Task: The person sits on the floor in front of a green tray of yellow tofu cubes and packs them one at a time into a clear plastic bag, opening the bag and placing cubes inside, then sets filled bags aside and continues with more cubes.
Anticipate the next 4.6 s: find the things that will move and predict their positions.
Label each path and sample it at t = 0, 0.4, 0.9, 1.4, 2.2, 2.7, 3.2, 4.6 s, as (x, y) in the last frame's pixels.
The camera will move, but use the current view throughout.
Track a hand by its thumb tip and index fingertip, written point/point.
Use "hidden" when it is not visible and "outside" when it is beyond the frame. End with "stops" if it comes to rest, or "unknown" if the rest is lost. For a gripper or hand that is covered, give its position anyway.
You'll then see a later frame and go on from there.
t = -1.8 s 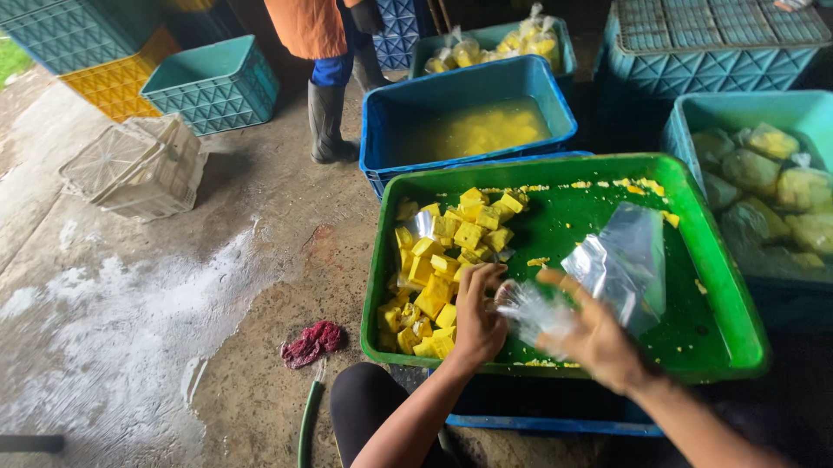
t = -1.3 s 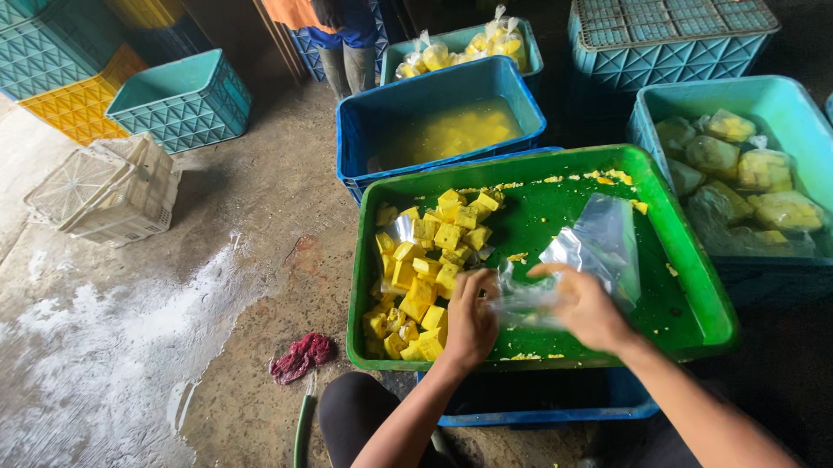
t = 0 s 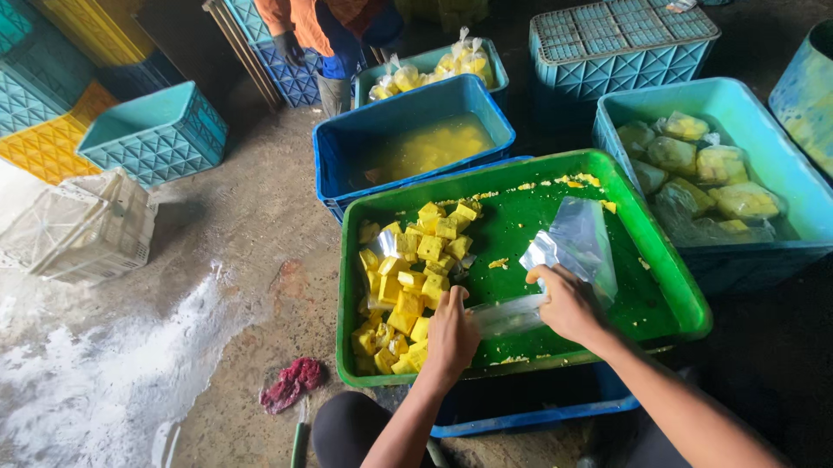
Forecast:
clear plastic bag: (508, 316) (510, 331) (508, 335) (503, 314) (472, 326) (380, 280) (354, 260) (391, 250)
yellow tofu cube: hidden hidden hidden hidden hidden hidden (477, 318) (524, 330)
left hand: (467, 312)/(464, 292) (472, 324)/(472, 308) stops
right hand: (551, 301)/(535, 280) (549, 313)/(529, 293) (548, 319)/(526, 298) (509, 342)/(496, 310) (497, 341)/(490, 332) (518, 317)/(512, 296) (474, 333)/(493, 315) (524, 346)/(513, 308)

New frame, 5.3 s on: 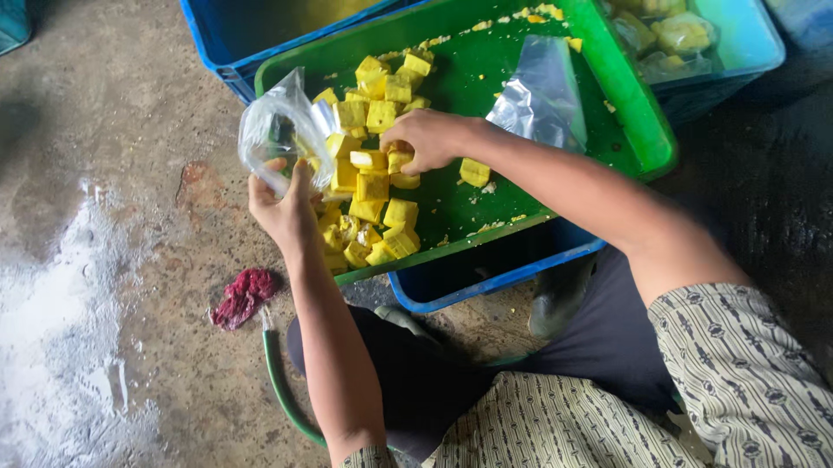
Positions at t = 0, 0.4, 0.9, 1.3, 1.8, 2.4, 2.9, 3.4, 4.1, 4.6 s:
clear plastic bag: (284, 134) (284, 133) (417, 163) (480, 201) (471, 207) (464, 221) (484, 216) (475, 213) (479, 217) (500, 195)
yellow tofu cube: (475, 172) (475, 172) (466, 171) (525, 137) (472, 207) hidden hidden hidden hidden hidden
yellow tofu cube: (400, 160) (421, 141) hidden hidden hidden hidden hidden hidden hidden hidden
yellow tofu cube: hidden hidden hidden hidden hidden hidden (484, 193) (476, 214) hidden hidden
left hand: (302, 164)/(285, 165) (299, 161)/(283, 162) (412, 181)/(394, 163) (450, 214)/(443, 194) (454, 205)/(451, 212) (480, 213)/(468, 193) (469, 206)/(460, 203) (469, 202)/(468, 207) (479, 213)/(450, 209) (497, 201)/(468, 203)
right hand: (407, 172)/(388, 150) (423, 131)/(407, 131) (462, 184)/(460, 137) (533, 153)/(517, 131) (487, 216)/(477, 180) (397, 196)/(381, 165) (494, 178)/(472, 177) (487, 215)/(486, 203) (487, 202)/(511, 201) (437, 73)/(422, 35)

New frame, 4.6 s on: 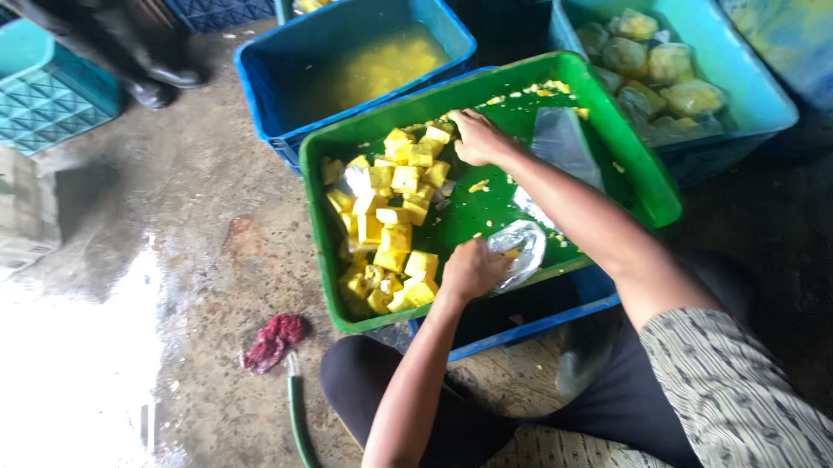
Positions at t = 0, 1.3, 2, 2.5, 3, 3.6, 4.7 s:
clear plastic bag: (515, 254) (521, 250) (521, 253) (524, 254) (528, 253) (532, 252) (495, 264)
yellow tofu cube: (437, 135) (426, 137) (462, 137) (461, 147) (464, 155) (431, 127) (498, 257)
left hand: (513, 259)/(485, 260) (514, 258)/(493, 259) (515, 261)/(495, 261) (518, 260)/(495, 259) (521, 261)/(499, 263) (523, 260)/(502, 264) (476, 258)/(479, 263)
right hand: (457, 146)/(444, 116) (445, 157)/(420, 140) (458, 154)/(449, 128) (458, 162)/(454, 132) (466, 173)/(456, 153) (438, 174)/(415, 139) (495, 275)/(491, 256)

